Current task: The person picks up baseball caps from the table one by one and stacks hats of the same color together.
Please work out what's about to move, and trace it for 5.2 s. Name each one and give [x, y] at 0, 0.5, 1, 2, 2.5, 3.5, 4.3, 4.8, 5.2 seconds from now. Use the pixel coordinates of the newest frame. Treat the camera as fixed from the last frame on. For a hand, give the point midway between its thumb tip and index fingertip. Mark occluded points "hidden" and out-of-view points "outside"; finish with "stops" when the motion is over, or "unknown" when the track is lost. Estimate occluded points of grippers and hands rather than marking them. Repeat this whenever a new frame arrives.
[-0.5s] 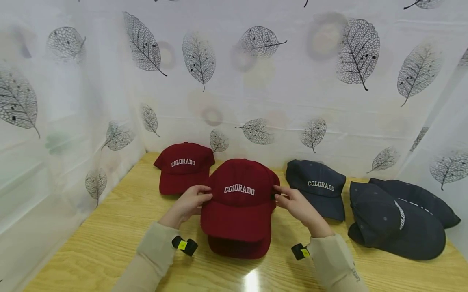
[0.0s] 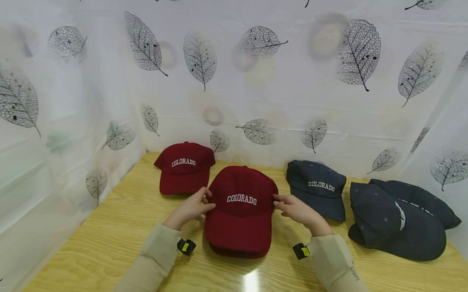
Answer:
left hand: [212, 202] [213, 211] [211, 213] [234, 199] [235, 197] [231, 199] [218, 217] [217, 213] [213, 210]
right hand: [272, 199] [271, 203] [267, 207] [249, 199] [247, 196] [249, 198] [265, 202] [264, 203] [261, 205]

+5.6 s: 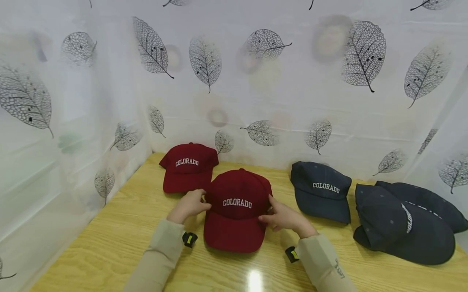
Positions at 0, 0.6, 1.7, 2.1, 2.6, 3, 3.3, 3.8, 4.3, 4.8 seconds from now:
red Colorado baseball cap: [188, 168] [188, 168] [187, 166] [189, 166] [182, 177] [182, 176] [188, 166] [202, 157] [218, 165] [229, 172]
left hand: [208, 201] [194, 195] [194, 193] [196, 179] [189, 172] [185, 168] [182, 164] [181, 166] [184, 180] [203, 185]

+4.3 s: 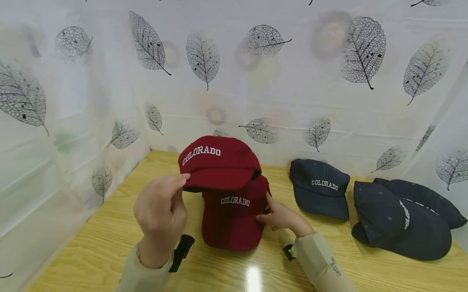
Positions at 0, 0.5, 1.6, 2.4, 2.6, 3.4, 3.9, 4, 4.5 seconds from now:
red Colorado baseball cap: [218, 164] [230, 170] [234, 196] [234, 204] [234, 203] [233, 203] [232, 206] [231, 206] [228, 207]
left hand: [183, 179] [202, 184] [236, 224] [229, 234] [227, 233] [210, 213] stops
right hand: [260, 204] [260, 203] [263, 205] [264, 208] [264, 206] [259, 215] [257, 216] [256, 217] [253, 220]

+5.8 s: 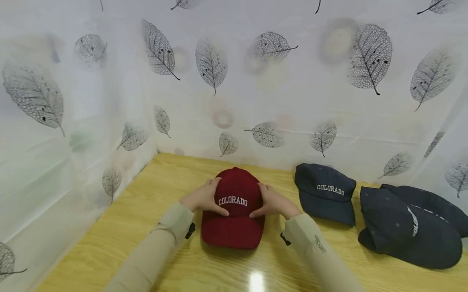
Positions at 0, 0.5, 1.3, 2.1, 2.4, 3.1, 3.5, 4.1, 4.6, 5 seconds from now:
red Colorado baseball cap: [234, 208] [234, 210] [230, 209] [219, 199] [219, 198] stops
left hand: [226, 196] [218, 198] [205, 219] [195, 208] [196, 208] [228, 212] [247, 214] [266, 216] stops
right hand: [253, 198] [258, 202] [255, 222] [244, 211] [244, 211] [264, 211] [288, 211] [309, 216] [315, 211] [317, 208]

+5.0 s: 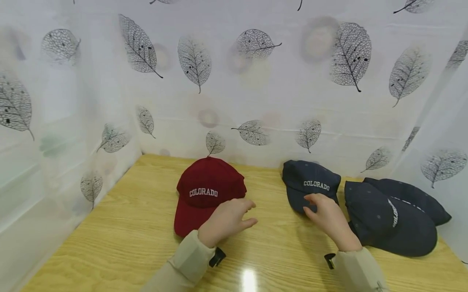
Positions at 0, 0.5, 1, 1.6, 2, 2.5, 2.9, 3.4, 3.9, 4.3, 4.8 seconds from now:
navy Colorado baseball cap: [312, 187] [312, 188] [312, 188] [312, 185] [312, 186] [301, 185] [295, 186] [287, 185] [275, 173] [265, 175] [261, 179]
left hand: [256, 215] [255, 216] [255, 216] [256, 217] [256, 217] [254, 216] [254, 215] [251, 211] [237, 181] [218, 167] [234, 173]
right hand: [304, 205] [309, 208] [311, 212] [311, 211] [316, 209] [311, 205] [304, 204] [303, 199] [302, 196] [302, 204] [295, 207]

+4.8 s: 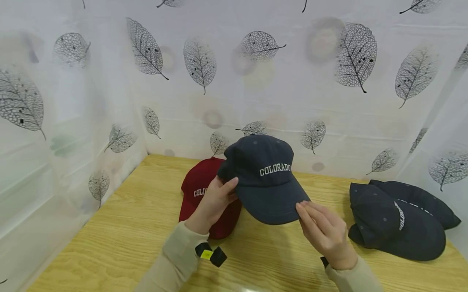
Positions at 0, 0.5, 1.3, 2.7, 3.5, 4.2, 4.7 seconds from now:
navy Colorado baseball cap: [265, 178] [259, 173] [283, 192] [280, 234] [281, 238] [281, 242] [281, 242]
left hand: [238, 173] [238, 177] [248, 193] [248, 197] [250, 198] [255, 231] [258, 246]
right hand: [298, 207] [286, 207] [329, 184] [315, 195] [308, 200] [310, 224] [305, 257]

